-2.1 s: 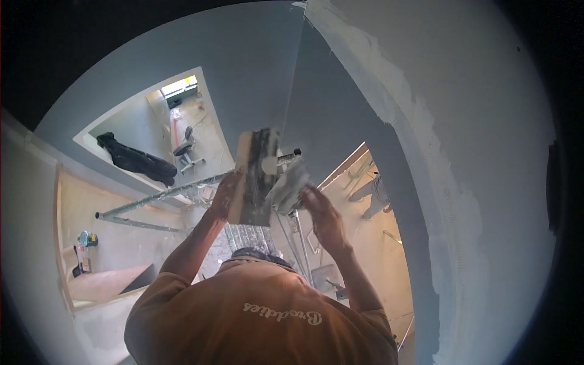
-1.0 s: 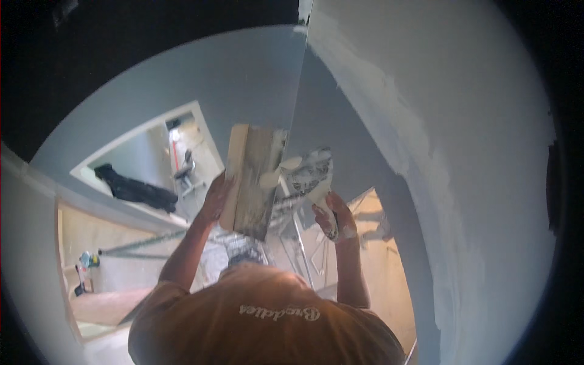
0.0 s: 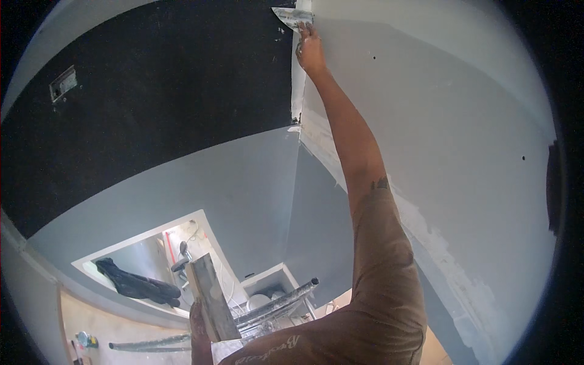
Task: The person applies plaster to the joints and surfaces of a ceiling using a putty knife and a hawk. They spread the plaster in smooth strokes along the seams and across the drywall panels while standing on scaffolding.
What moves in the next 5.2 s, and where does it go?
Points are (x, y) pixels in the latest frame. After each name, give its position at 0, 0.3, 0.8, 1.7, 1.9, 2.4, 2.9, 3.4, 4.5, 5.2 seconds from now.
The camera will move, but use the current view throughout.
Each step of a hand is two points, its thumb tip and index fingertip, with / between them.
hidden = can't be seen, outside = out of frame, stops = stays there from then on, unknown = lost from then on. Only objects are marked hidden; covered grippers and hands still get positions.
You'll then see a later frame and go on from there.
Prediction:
wide plastering blade with wooden grip: (214, 299) (214, 301) (218, 296) (214, 293) (213, 293) (211, 294) (214, 294) (214, 297) (225, 291) (258, 262)
metal putty knife: (296, 20) (290, 69) (286, 132) (291, 28) (296, 39) (295, 12) (294, 31) (292, 28) (294, 129) (266, 264)
right hand: (301, 43)/(302, 21) (297, 90)/(297, 69) (292, 151)/(290, 132) (296, 49)/(296, 27) (301, 62)/(302, 41) (298, 26)/(301, 7) (298, 55)/(303, 31) (296, 52)/(297, 30) (302, 151)/(299, 129) (288, 281)/(276, 266)

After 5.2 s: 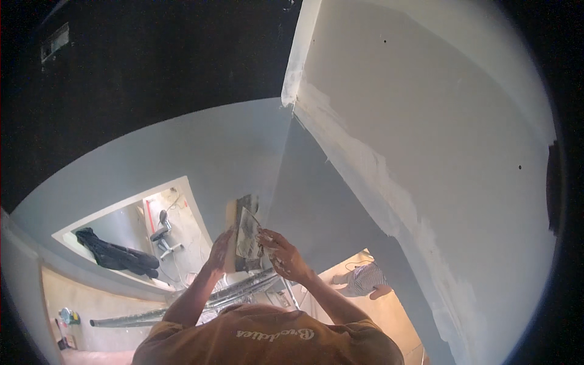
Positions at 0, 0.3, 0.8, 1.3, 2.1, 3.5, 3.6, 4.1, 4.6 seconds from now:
wide plastering blade with wooden grip: (240, 234) (238, 218) (238, 198) (265, 242) (230, 226) (249, 200) (250, 201) (232, 186) (197, 230)
metal putty knife: (250, 235) (285, 223) (276, 227) (287, 241) (299, 263) (254, 238) (254, 238) (264, 220) (324, 39)
left hand: (225, 229)/(236, 227) (225, 218)/(235, 213) (228, 208)/(222, 199) (258, 253)/(254, 236) (221, 233)/(212, 221) (226, 216)/(225, 200) (227, 215)/(225, 200) (208, 198)/(209, 183) (185, 226)/(186, 222)
right hand: (271, 254)/(260, 238) (301, 243)/(295, 228) (290, 244)/(284, 241) (301, 249)/(294, 239) (319, 276)/(311, 271) (274, 254)/(267, 250) (274, 254)/(267, 250) (280, 241)/(274, 231) (308, 59)/(317, 45)

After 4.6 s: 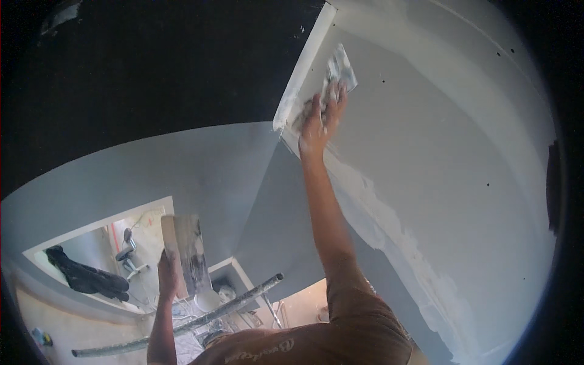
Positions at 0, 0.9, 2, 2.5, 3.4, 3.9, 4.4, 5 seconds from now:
wide plastering blade with wooden grip: (185, 255) (191, 299) (202, 305) (213, 258) (233, 226) (214, 209) (196, 272) (198, 292)
metal putty knife: (336, 78) (347, 26) (310, 105) (228, 242) (242, 259) (246, 243) (338, 55) (349, 24)
left hand: (173, 252)/(172, 248) (179, 295)/(182, 296) (189, 301)/(192, 301) (199, 256)/(207, 251) (216, 244)/(208, 228) (198, 229)/(194, 216) (186, 272)/(175, 263) (188, 290)/(186, 290)
right hand: (320, 95)/(327, 82) (319, 30)/(329, 22) (290, 113)/(298, 100) (255, 249)/(246, 227) (267, 269)/(250, 260) (267, 254)/(257, 248) (315, 70)/(324, 53) (322, 31)/(332, 24)

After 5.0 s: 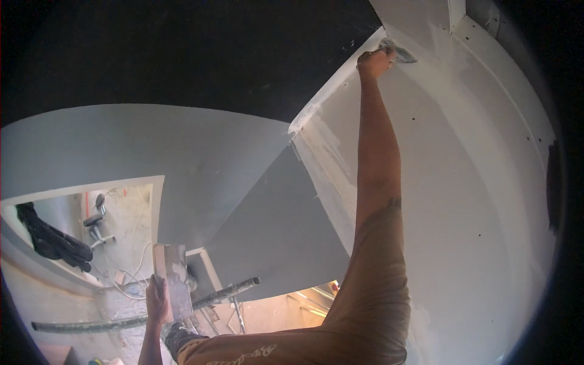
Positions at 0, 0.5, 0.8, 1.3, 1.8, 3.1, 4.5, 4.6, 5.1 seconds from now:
wide plastering blade with wooden grip: (172, 282) (178, 285) (181, 286) (180, 289) (185, 258) (185, 205) (171, 271) (174, 272) (184, 266)
metal putty knife: (394, 53) (389, 62) (371, 79) (336, 113) (261, 173) (247, 218) (312, 137) (312, 142) (297, 160)
left hand: (162, 279)/(159, 277) (169, 280)/(166, 278) (171, 282)/(169, 280) (171, 286)/(167, 283) (172, 252)/(182, 248) (173, 223)/(168, 206) (165, 280)/(152, 271) (167, 280)/(154, 270) (171, 265)/(165, 257)
right hand: (367, 50)/(378, 47) (358, 63)/(371, 58) (344, 78)/(362, 70) (314, 114)/(331, 105) (258, 206)/(268, 181) (268, 236)/(252, 226) (291, 140)/(307, 130) (290, 145)/(306, 134) (278, 173)/(290, 158)

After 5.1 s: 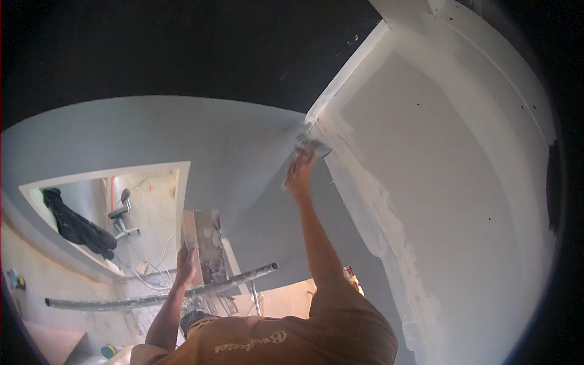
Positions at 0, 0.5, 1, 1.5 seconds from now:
wide plastering blade with wooden grip: (204, 247) (217, 231) (183, 220) (149, 264)
metal putty knife: (311, 148) (270, 227) (322, 135) (369, 27)
left hand: (192, 246)/(187, 239) (206, 222)/(219, 221) (165, 218)/(177, 210) (134, 267)/(143, 257)
right hand: (294, 160)/(304, 146) (277, 248)/(271, 236) (321, 162)/(334, 137) (367, 44)/(376, 30)

